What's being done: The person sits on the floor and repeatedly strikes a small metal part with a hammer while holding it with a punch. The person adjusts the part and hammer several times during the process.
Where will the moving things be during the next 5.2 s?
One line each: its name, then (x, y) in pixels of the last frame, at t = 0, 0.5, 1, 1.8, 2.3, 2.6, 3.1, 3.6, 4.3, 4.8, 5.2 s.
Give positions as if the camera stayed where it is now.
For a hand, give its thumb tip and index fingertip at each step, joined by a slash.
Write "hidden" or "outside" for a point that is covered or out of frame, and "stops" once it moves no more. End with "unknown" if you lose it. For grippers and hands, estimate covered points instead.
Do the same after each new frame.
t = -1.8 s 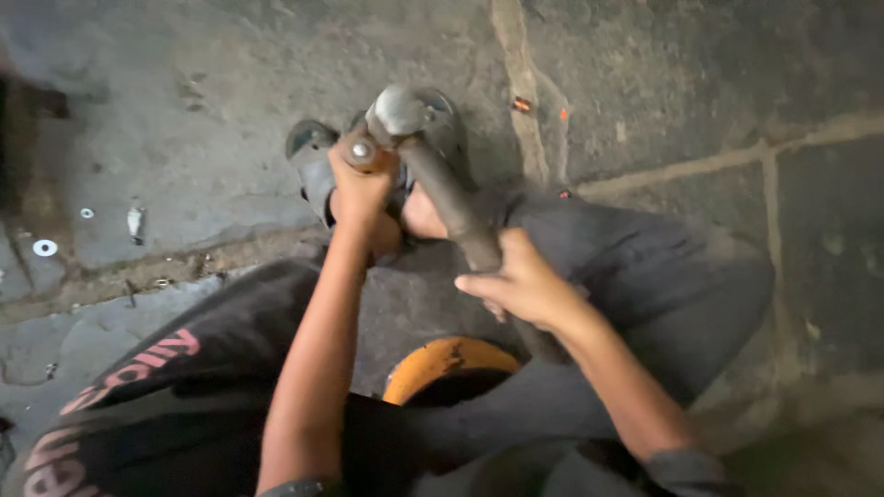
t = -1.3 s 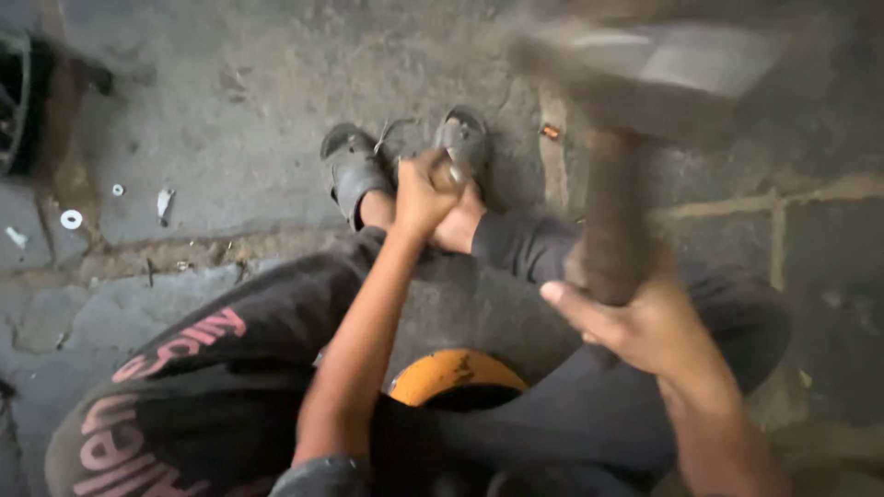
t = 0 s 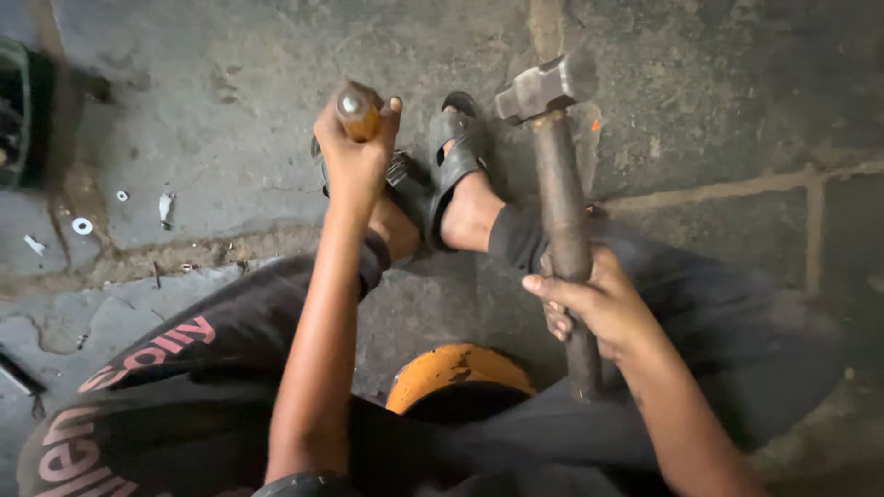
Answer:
wooden-handled hammer: (561, 193) (689, 191) (714, 222) (715, 237) (664, 239) (638, 220) (618, 221) (547, 216) (532, 219) (536, 201) (496, 231)
orange-handled screwdriver: (359, 120) (384, 183) (366, 170) (377, 85) (350, 124) (335, 106) (381, 141) (420, 161) (408, 152) (405, 143) (399, 147)
small black metal part with green mark: (403, 173) (393, 189) (385, 199) (418, 175) stops
left hand: (392, 104)/(375, 116) (403, 194)/(406, 179) (399, 202)/(396, 183) (408, 103)/(378, 99) (385, 110)/(372, 122) (366, 111)/(340, 92) (403, 153)/(396, 142) (433, 166)/(427, 153) stops
right hand: (529, 286)/(557, 286) (626, 288)/(644, 280) (677, 297)/(672, 294) (661, 284)/(658, 280) (629, 280)/(626, 282) (604, 269)/(602, 270) (570, 280)/(586, 278) (525, 296)/(546, 293) (521, 299)/(531, 280) (526, 300)/(543, 288) (495, 306)/(516, 299)

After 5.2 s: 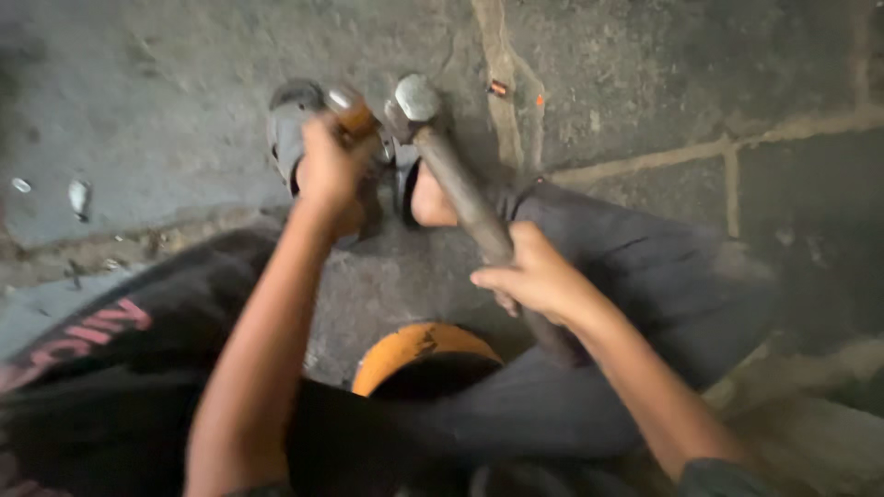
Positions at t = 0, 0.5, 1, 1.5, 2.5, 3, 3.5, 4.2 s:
wooden-handled hammer: (463, 193) (524, 124) (540, 111) (467, 131) (523, 198) (544, 209) (532, 201) (507, 208)
orange-handled screwdriver: (355, 119) (398, 125) (372, 127) (377, 125) (283, 35) (336, 85) (329, 109) (349, 126)
left hand: (386, 139)/(381, 119) (407, 149)/(405, 126) (390, 145)/(390, 131) (397, 145)/(393, 131) (313, 23)/(287, 29) (366, 96)/(346, 86) (346, 112)/(331, 104) (368, 128)/(354, 128)
right hand: (467, 270)/(487, 261) (525, 245)/(550, 239) (514, 256)/(530, 253) (461, 244)/(471, 208) (502, 279)/(525, 274) (513, 294)/(528, 277) (505, 278)/(518, 268) (492, 282)/(507, 274)

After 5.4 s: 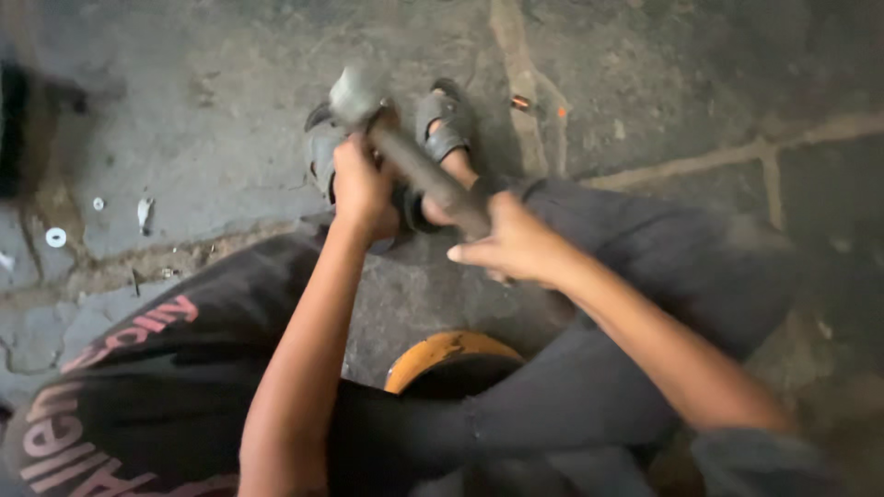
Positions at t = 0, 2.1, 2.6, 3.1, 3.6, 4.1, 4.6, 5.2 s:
wooden-handled hammer: (428, 177) (513, 195) (509, 201) (486, 196) (497, 131) (538, 137) (487, 169) (474, 179)
orange-handled screwdriver: (370, 146) hidden hidden hidden (373, 133) (354, 117) (360, 124) (368, 128)
right hand: (432, 257)/(438, 230) (496, 241)/(509, 235) (496, 247)/(510, 238) (493, 261)/(505, 250) (452, 225)/(481, 208) (503, 221)/(525, 228) (486, 244)/(505, 242) (483, 250)/(494, 236)

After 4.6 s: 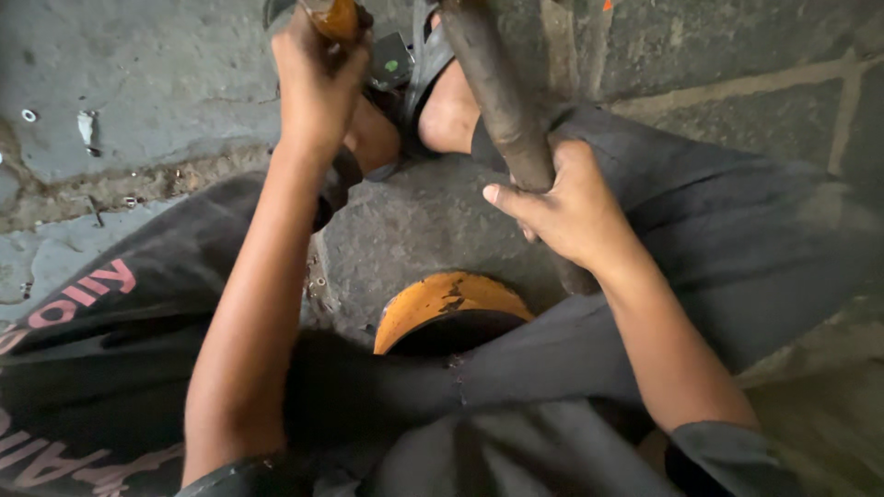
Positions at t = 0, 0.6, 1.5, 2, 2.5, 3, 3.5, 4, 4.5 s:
wooden-handled hammer: (500, 97) (482, 109) (489, 62) (509, 125) (529, 109) (498, 65) (532, 74) (503, 134) (518, 127)
orange-handled screwdriver: (336, 22) (348, 27) (395, 73) outside outside (325, 10) (328, 39) outside outside
left hand: (366, 32)/(350, 18) (374, 56)/(361, 29) (392, 74)/(385, 44) (337, 7)/outside outside outside (358, 15)/(327, 8) outside outside
right hand: (492, 195)/(514, 193) (487, 201)/(502, 184) (493, 190)/(508, 171) (492, 182)/(505, 179) (502, 160)/(517, 159) (472, 196)/(505, 189) (492, 201)/(520, 200) (496, 189)/(505, 183) (504, 169)/(509, 163)

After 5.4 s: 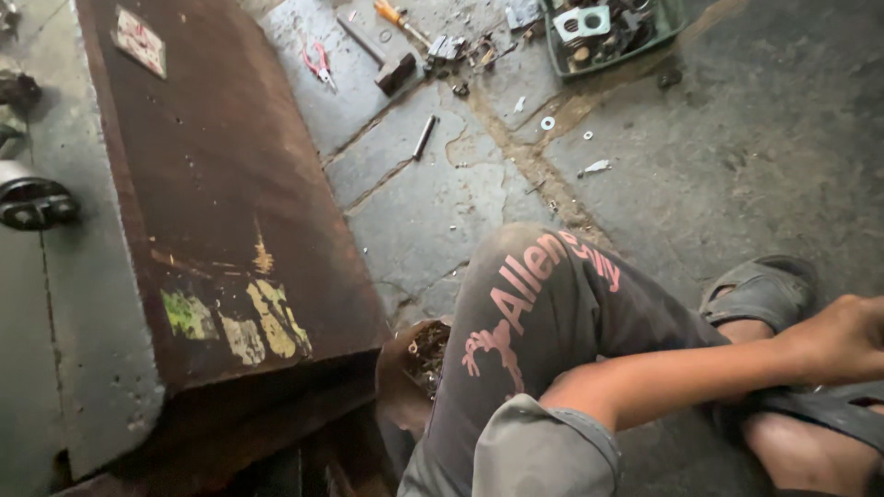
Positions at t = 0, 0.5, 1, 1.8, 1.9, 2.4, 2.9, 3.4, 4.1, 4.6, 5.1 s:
orange-handled screwdriver: outside outside outside (881, 395) (873, 374) (857, 373) (848, 367) (854, 382) (839, 318) (851, 341) (876, 393)
left hand: outside outside outside outside outside outside/(882, 378) outside/(879, 377) (879, 410)/outside outside/(860, 331) outside/(875, 351) outside

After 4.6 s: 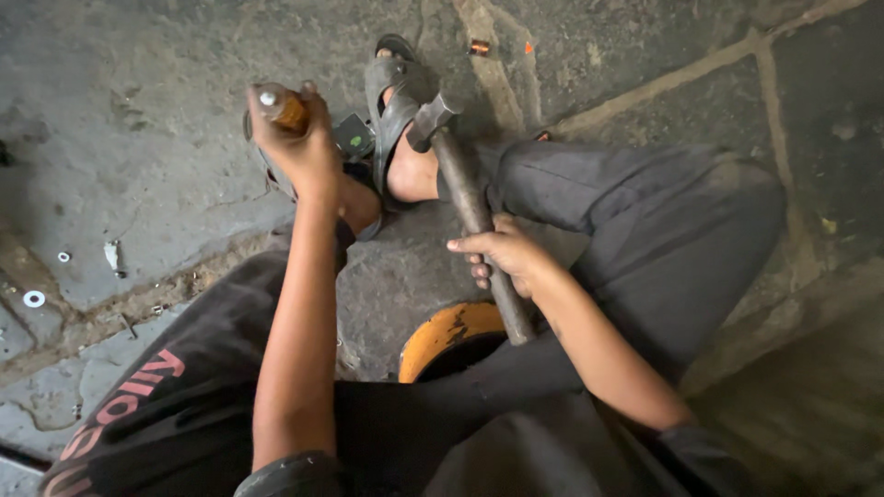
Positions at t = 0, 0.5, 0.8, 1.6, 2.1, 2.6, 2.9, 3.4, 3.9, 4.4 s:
wooden-handled hammer: (467, 200) (497, 47) (439, 136) (466, 187) (491, 191) (473, 193) (471, 194) (462, 143) (506, 100) (479, 188)
orange-handled screwdriver: (285, 112) (334, 108) (396, 138) (247, 126) (257, 113) (267, 120) (284, 121) (325, 122) (329, 133) (264, 114)
left hand: (309, 84)/(295, 98) (348, 95)/(332, 100) (385, 125)/(372, 108) (267, 99)/(256, 112) (279, 79)/(268, 95) (292, 93)/(283, 109) (311, 95)/(294, 104) (345, 105)/(326, 110) (332, 124)/(290, 113) (283, 84)/(269, 96)
right hand: (458, 249)/(477, 243) (450, 203)/(488, 201) (461, 234)/(488, 223) (453, 258)/(473, 249) (472, 244)/(493, 245) (460, 253)/(479, 250) (463, 255)/(483, 252) (467, 265)/(493, 252) (502, 230)/(522, 225) (470, 256)/(484, 246)

